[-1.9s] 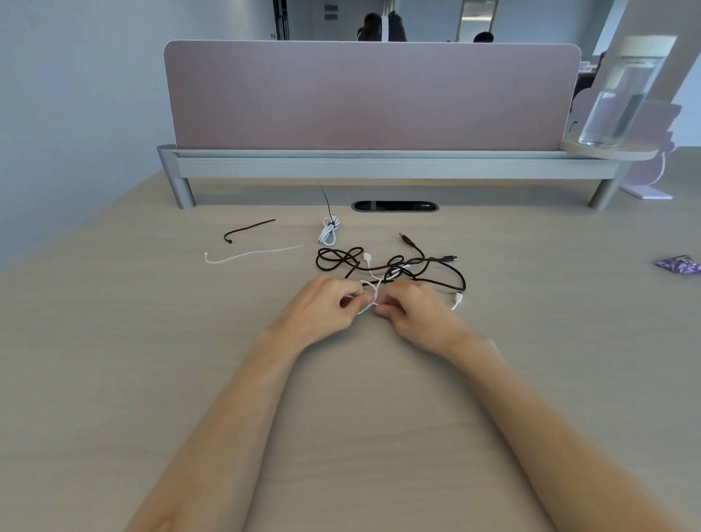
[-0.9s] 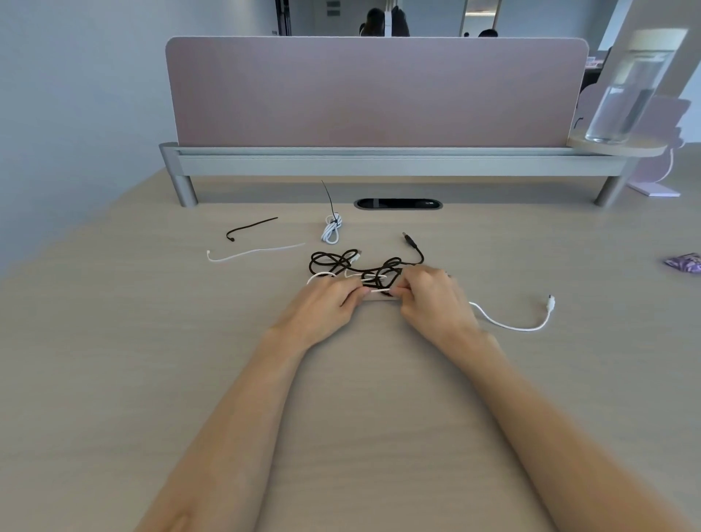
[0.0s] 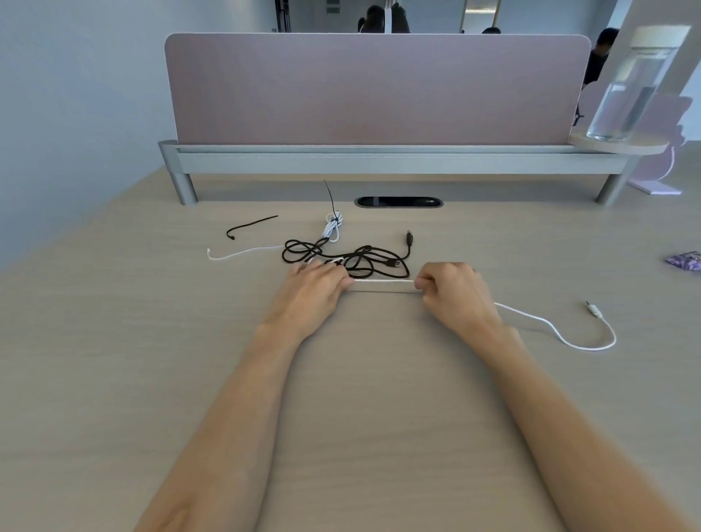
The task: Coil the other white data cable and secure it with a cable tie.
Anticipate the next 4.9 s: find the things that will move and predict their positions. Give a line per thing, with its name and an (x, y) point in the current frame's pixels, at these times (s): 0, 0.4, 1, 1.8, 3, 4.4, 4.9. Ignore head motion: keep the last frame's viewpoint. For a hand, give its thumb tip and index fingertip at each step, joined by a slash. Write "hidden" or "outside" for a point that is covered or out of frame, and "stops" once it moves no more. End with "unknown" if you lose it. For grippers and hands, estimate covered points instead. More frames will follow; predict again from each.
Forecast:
white data cable: (386, 281) (380, 277) (370, 287) (371, 281) (388, 274) (375, 284) (374, 291)
left hand: (351, 278)/(343, 288) (360, 286)/(362, 282) (362, 282)/(354, 286) (363, 279)/(364, 283) (370, 277)/(366, 277) (366, 277)/(364, 288) (363, 280)/(361, 286)
right hand: (429, 284)/(420, 288) (406, 281)/(403, 288) (386, 287)/(378, 290) (383, 282)/(384, 287) (410, 273)/(405, 273) (382, 287)/(390, 293) (386, 262)/(391, 287)

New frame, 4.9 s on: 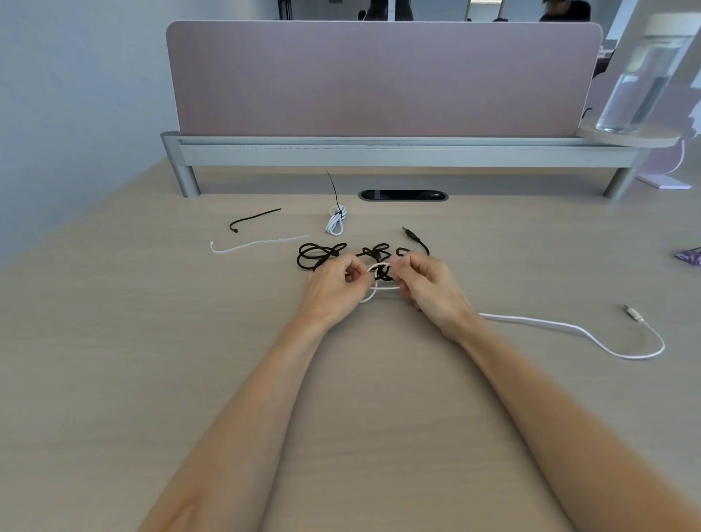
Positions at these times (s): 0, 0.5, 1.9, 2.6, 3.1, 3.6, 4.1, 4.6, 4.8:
white data cable: (379, 285) (382, 282) (363, 283) (368, 311) (372, 341) (400, 336) (401, 336) (400, 342) (401, 242)
black data cable: (366, 255) (366, 259) (365, 259) (373, 264) stops
left hand: (369, 274)/(366, 280) (350, 264)/(352, 277) (287, 247)/(297, 245) (359, 267)/(365, 269) (342, 235)/(351, 241) (382, 238)/(369, 269) (362, 251)/(357, 273) (385, 252)/(377, 275) (364, 235)/(371, 258)
right hand: (392, 256)/(396, 281) (398, 252)/(415, 277) (423, 260)/(437, 279) (417, 267)/(440, 281) (412, 272)/(418, 240) (446, 230)/(430, 219) (433, 291)/(423, 251) (413, 254)/(404, 256) (470, 266)/(457, 261)

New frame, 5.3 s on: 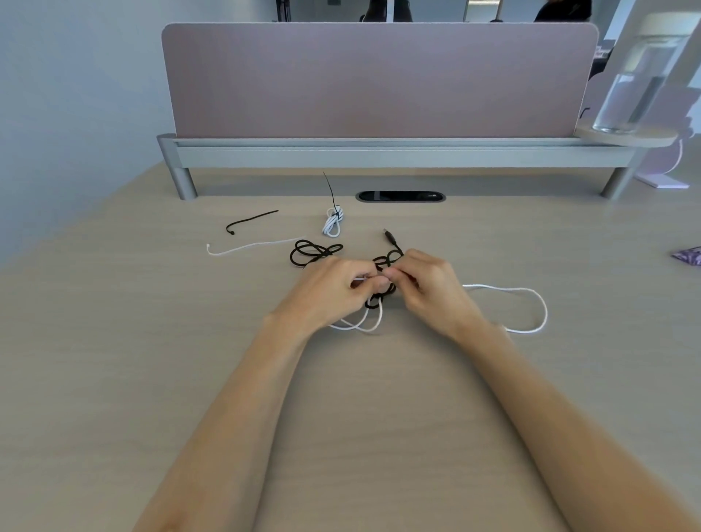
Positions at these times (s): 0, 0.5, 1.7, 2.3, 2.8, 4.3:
white data cable: (378, 296) (392, 277) (442, 265) (436, 262) (402, 279) (411, 293)
left hand: (382, 277)/(368, 294) (359, 262)/(338, 279) (344, 273)/(352, 274) (364, 265)/(358, 274) (342, 266)/(340, 274) (382, 290)/(359, 268)
right hand: (392, 266)/(390, 278) (411, 266)/(416, 279) (387, 292)/(381, 272) (395, 268)/(384, 263) (402, 263)/(408, 282) (410, 248)/(392, 244)

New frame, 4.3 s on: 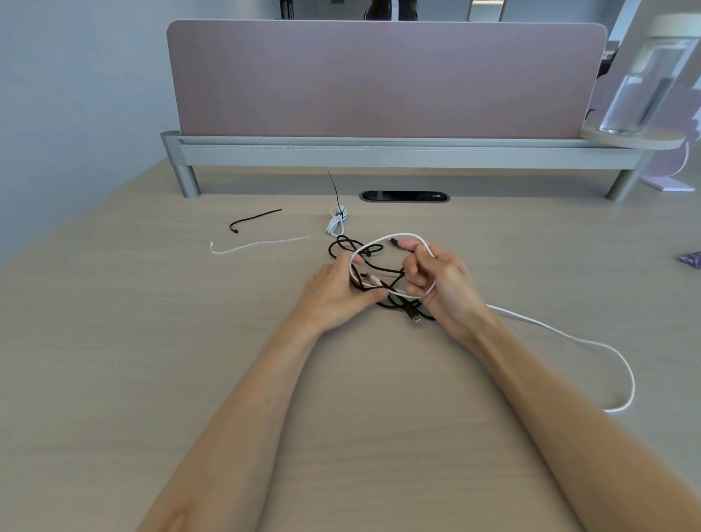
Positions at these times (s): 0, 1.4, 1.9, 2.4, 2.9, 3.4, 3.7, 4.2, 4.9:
white data cable: (416, 294) (389, 253) (377, 264) (402, 292) (397, 254) (386, 279) (386, 282) (403, 275) (404, 281)
black data cable: (375, 274) (364, 282) (369, 279) (385, 281) (387, 274) (382, 287) (382, 288) (332, 266) (275, 252)
left hand: (387, 290)/(363, 268) (339, 241)/(354, 247) (296, 245)/(306, 250) (386, 271)/(395, 255) (326, 261)/(320, 269) (387, 284)/(385, 271) (392, 290)/(384, 282) (306, 270)/(310, 261) (344, 271)/(344, 270)
right hand: (415, 248)/(398, 244) (395, 253)/(394, 265) (399, 270)/(392, 271) (398, 292)/(415, 253) (433, 289)/(436, 252) (407, 284)/(395, 260) (405, 283)/(401, 259) (439, 278)/(425, 265) (444, 283)/(426, 280)

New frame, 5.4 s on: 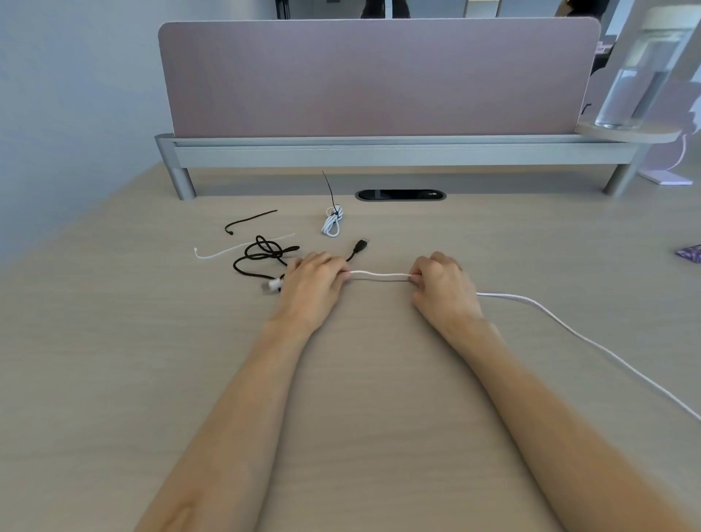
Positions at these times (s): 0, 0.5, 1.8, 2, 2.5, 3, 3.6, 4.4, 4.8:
white data cable: (394, 275) (381, 271) (349, 264) (349, 265) (345, 259) (357, 303) (354, 269) (352, 268) (343, 264)
left hand: (348, 269)/(346, 273) (353, 269)/(351, 276) (329, 226)/(363, 227) (332, 226)/(365, 229) (319, 218)/(346, 234) (356, 250)/(361, 275) (344, 238)/(353, 266) (344, 237)/(373, 250) (337, 236)/(366, 240)
right hand: (417, 275)/(417, 275) (405, 275)/(397, 276) (367, 272)/(374, 270) (367, 275)/(375, 274) (358, 282)/(366, 290) (377, 293)/(378, 298) (397, 260)/(385, 254) (369, 280)/(356, 285) (359, 292)/(346, 286)

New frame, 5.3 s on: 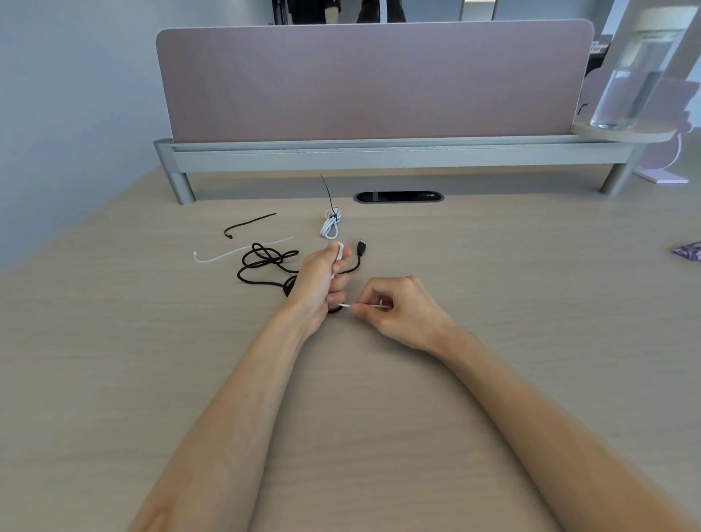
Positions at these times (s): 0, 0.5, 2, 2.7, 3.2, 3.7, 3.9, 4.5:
white data cable: (336, 274) (365, 292) (345, 261) (354, 270) (346, 272) (343, 284) (359, 289) (358, 279)
left hand: (336, 243)/(349, 255) (364, 269)/(377, 292) (330, 254)/(347, 267) (344, 240)/(373, 253) (337, 240)/(361, 254) (340, 248)/(357, 263) (360, 258)/(375, 279) (352, 249)/(374, 268)
right hand: (355, 306)/(361, 313) (379, 289)/(405, 291) (398, 246)/(386, 249) (362, 283)/(366, 291) (356, 295)/(354, 297) (378, 297)/(377, 301) (388, 280)/(395, 283) (380, 267)/(377, 265)

